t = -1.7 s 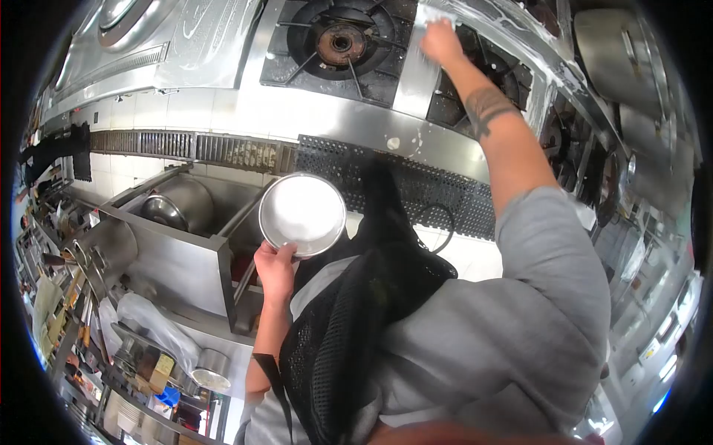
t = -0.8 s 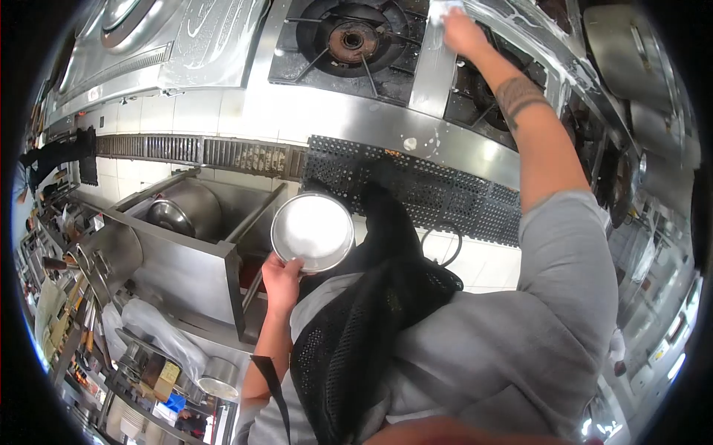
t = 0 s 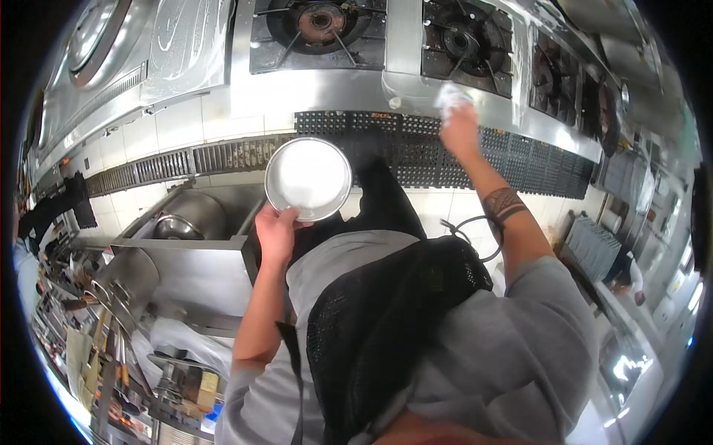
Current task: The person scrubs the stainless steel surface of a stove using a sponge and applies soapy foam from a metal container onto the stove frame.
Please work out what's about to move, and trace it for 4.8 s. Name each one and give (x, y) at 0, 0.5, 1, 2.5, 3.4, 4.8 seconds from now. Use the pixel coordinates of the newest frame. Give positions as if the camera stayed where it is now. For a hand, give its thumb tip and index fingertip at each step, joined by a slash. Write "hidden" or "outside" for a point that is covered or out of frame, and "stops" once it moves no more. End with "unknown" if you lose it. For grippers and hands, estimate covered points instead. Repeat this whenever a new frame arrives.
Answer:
round metal container of soapy foam: (308, 179) (251, 194) (260, 182) (410, 149) (453, 178) (306, 177)
soapy pale blue sponge: (451, 99) (426, 107) (407, 154) (414, 176) (448, 170) (433, 103)
left hand: (294, 209)/(298, 201) (240, 221)/(244, 212) (245, 210)/(249, 201) (405, 144)/(403, 142) (434, 183)/(432, 182) (292, 202)/(294, 194)
right hand: (437, 121)/(437, 110) (407, 122)/(406, 109) (428, 153)/(425, 149) (408, 176)/(418, 175) (443, 181)/(443, 171) (417, 116)/(409, 102)

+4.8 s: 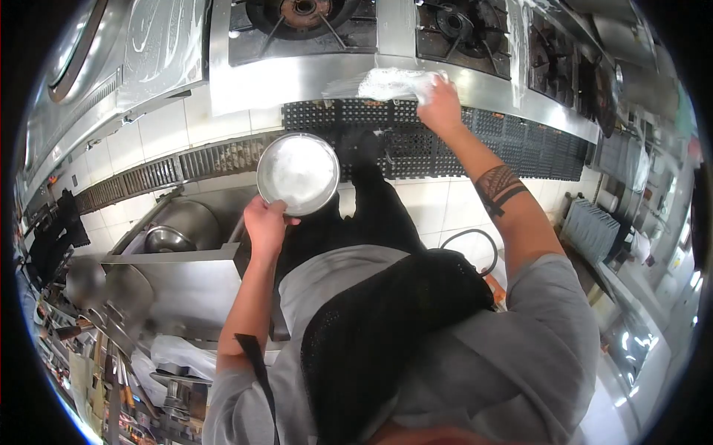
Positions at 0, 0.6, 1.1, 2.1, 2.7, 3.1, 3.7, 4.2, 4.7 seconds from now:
round metal container of soapy foam: (297, 175) (323, 180) (338, 201) (366, 203) (355, 198) (296, 204) (233, 202) (231, 200) (234, 187)
soapy pale blue sponge: (431, 86) (367, 83) (363, 81) (419, 71) (476, 85) (304, 79) (237, 89) (242, 94) (307, 97)
left hand: (283, 203)/(286, 194) (309, 209)/(311, 201) (331, 231)/(332, 226) (357, 232)/(357, 226) (342, 226)/(342, 219) (281, 234)/(284, 231) (222, 232)/(226, 225) (219, 228)/(223, 223) (221, 217)/(226, 209)
right hand: (414, 100)/(405, 86) (384, 103)/(369, 87) (383, 98)/(371, 88) (429, 95)/(428, 81) (462, 102)/(462, 89) (320, 102)/(317, 91) (249, 113)/(251, 97) (265, 119)/(256, 108) (320, 108)/(308, 97)

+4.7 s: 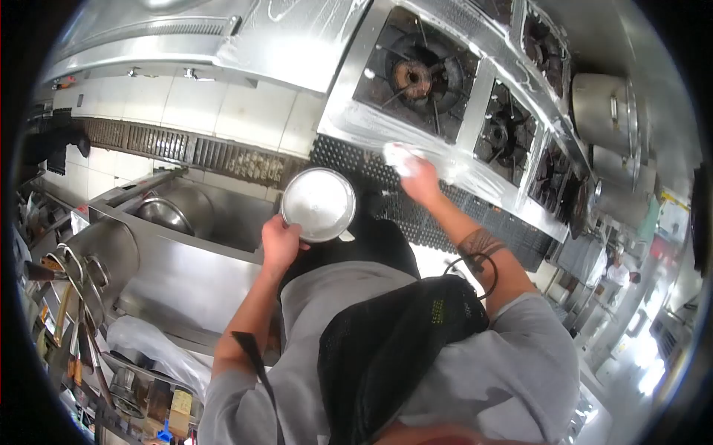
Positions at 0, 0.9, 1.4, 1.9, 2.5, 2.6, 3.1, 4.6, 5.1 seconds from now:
round metal container of soapy foam: (319, 205) (327, 190) (336, 178) (304, 226) (298, 235) (302, 226) (354, 178) (369, 135) (379, 148)
soapy pale blue sponge: (401, 158) (364, 39) (346, 81) (343, 119) (331, 132) (312, 161) (349, 155) (504, 71) (476, 130)
left hand: (295, 226)/(300, 220) (319, 218)/(320, 212) (327, 210)/(328, 203) (293, 257)/(296, 247) (284, 263)/(288, 254) (289, 254)/(293, 247) (339, 205)/(340, 199) (365, 163)/(362, 158) (368, 175)/(366, 170)
right hand: (407, 171)/(402, 159) (371, 50)/(374, 47) (357, 90)/(358, 88) (355, 148)/(359, 142) (335, 153)/(336, 140) (322, 178)/(318, 164) (355, 179)/(346, 164) (495, 71)/(491, 62) (472, 141)/(474, 113)

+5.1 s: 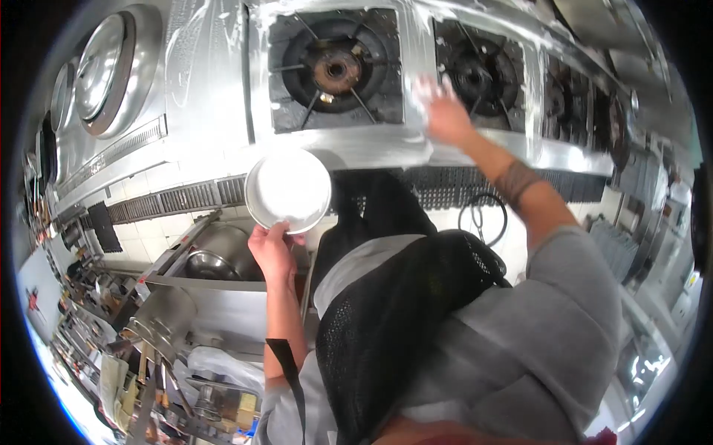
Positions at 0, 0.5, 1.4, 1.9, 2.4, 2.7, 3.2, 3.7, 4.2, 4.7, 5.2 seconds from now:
round metal container of soapy foam: (287, 190) (299, 236) (434, 168) (490, 162) (492, 161) (483, 160) (473, 159) (475, 159) (469, 161) stops
soapy pale blue sponge: (427, 93) (465, 157) (520, 160) (557, 159) (563, 159) (537, 149) (569, 62) (568, 38) (583, 52) (542, 36) (549, 39)
left hand: (283, 222)/(283, 216) (290, 261)/(290, 257) (428, 200)/(423, 196) (485, 184)/(481, 181) (487, 179)/(484, 176) (475, 179)/(472, 174) (468, 179)/(465, 174) (474, 176)/(469, 170) (469, 178)/(467, 175) stops
right hand: (429, 108)/(415, 76) (443, 165)/(461, 144) (519, 166)/(527, 149) (554, 164)/(562, 151) (555, 161)/(564, 150) (537, 158)/(535, 141) (566, 70)/(566, 58) (560, 47)/(566, 33) (582, 61)/(588, 51) (551, 34)/(544, 32) (554, 43)/(556, 39)

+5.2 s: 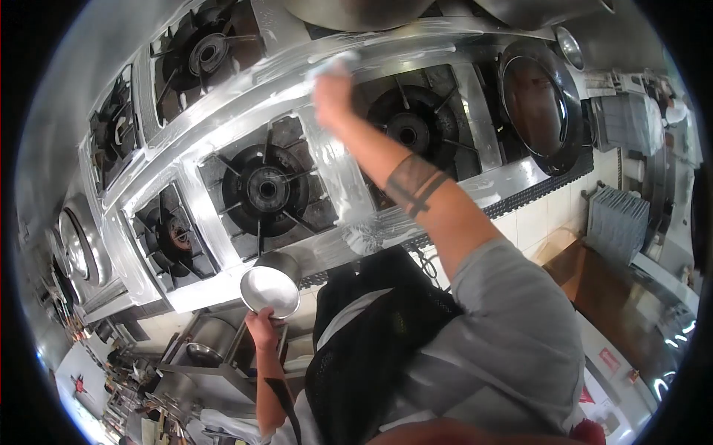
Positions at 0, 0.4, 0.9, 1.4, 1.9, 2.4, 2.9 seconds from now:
soapy pale blue sponge: (335, 67) (452, 46) (338, 65) (423, 48) (438, 54) (431, 55) (405, 58)
right hand: (345, 65)/(350, 55) (427, 60)/(432, 55) (358, 59)/(355, 60) (443, 41)/(437, 40) (447, 49)/(455, 51) (424, 56)/(437, 55) (393, 67)/(399, 63)

